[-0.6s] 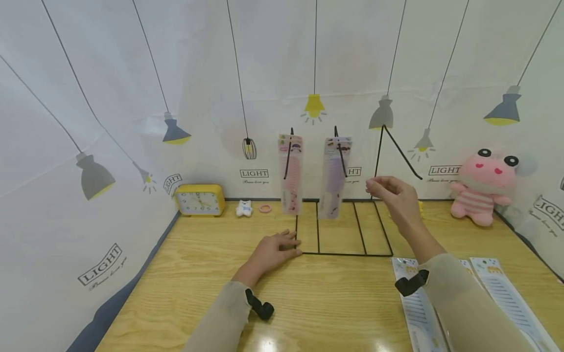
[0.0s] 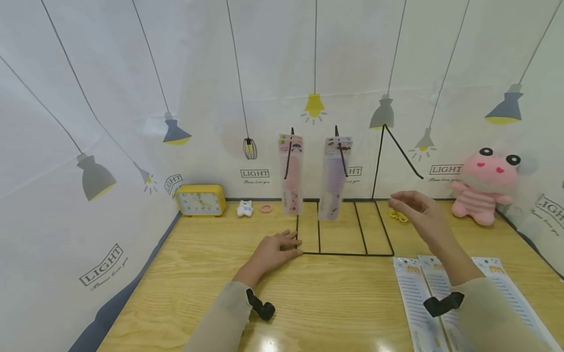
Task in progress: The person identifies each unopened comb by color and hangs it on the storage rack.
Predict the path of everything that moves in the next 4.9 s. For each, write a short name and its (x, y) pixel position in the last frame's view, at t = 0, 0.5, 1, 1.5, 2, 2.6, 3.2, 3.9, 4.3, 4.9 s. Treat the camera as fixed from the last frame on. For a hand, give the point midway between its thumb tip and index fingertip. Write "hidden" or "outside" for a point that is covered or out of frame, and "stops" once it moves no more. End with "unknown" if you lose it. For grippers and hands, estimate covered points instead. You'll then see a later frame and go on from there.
blue comb in clear packet: (418, 305) (418, 305) (418, 305) (415, 306) (413, 304) (411, 300) (413, 294) (413, 270) (410, 234) (406, 226)
right hand: (387, 199) (403, 247) (401, 256) (404, 258) (405, 255) (405, 250) (412, 242) (422, 212) (429, 193) (423, 182)

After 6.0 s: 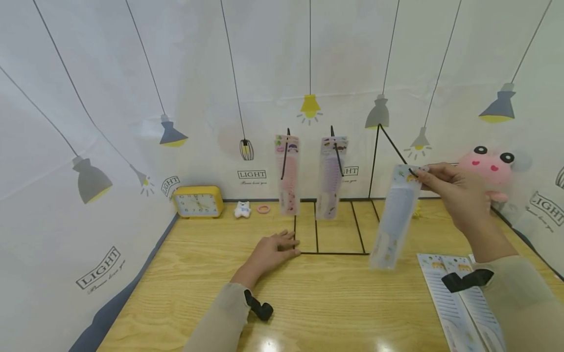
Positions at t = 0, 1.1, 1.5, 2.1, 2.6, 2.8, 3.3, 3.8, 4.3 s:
blue comb in clear packet: (395, 217) (382, 174) stops
right hand: (409, 175) (388, 139) (394, 141) (413, 175) (419, 217) (425, 226) (433, 243) (429, 249) (428, 256)

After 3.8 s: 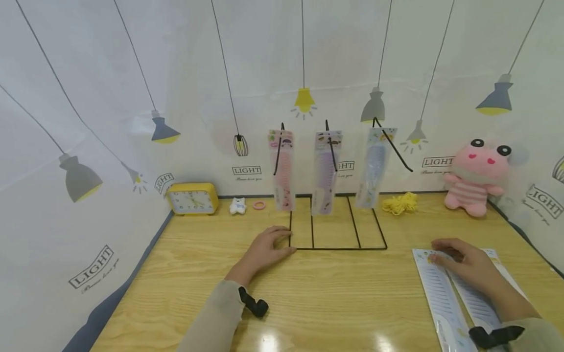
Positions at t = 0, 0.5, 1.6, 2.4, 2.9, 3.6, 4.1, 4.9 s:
blue comb in clear packet: (440, 298) (439, 297) (425, 299) (427, 292) (428, 240) (407, 216) (402, 215) (380, 175)
right hand: (425, 244) (424, 251) (426, 253) (431, 242) (433, 193) (415, 178) (409, 175) (386, 143)

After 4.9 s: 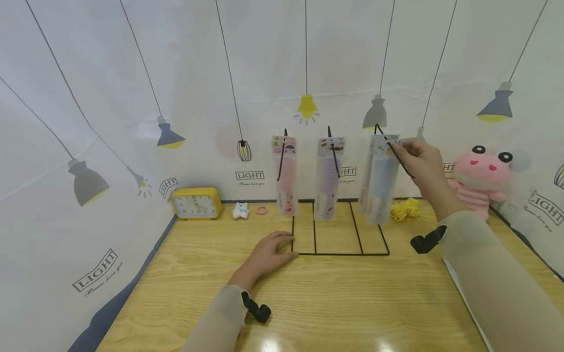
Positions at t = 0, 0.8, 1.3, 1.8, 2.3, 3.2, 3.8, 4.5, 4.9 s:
blue comb in clear packet: (464, 296) (464, 296) (464, 296) (464, 296) (464, 296) (464, 296) (486, 306) stops
right hand: (388, 148) (392, 150) (409, 177) (447, 223) (451, 248) (448, 256) (449, 255) (452, 250) (455, 251)

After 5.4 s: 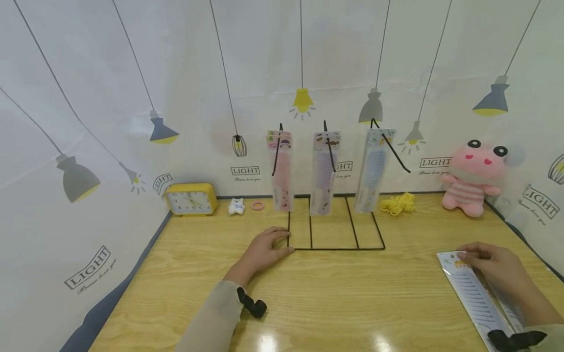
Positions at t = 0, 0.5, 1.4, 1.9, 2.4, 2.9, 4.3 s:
blue comb in clear packet: (473, 298) (472, 285) (416, 227) (401, 215) (395, 212) (383, 177) (377, 174)
right hand: (448, 246) (449, 230) (426, 177) (416, 169) (407, 166) (391, 144) (433, 167)

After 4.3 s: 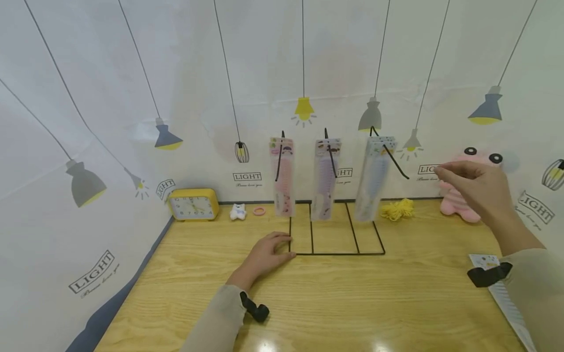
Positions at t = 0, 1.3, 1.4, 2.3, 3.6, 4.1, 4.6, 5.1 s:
blue comb in clear packet: (506, 304) (506, 304) (506, 304) (504, 299) (438, 245) (406, 222) (404, 216) (399, 217)
right hand: (431, 172) (483, 259) (483, 260) (485, 260) (441, 208) (412, 189) (408, 188) (402, 187)

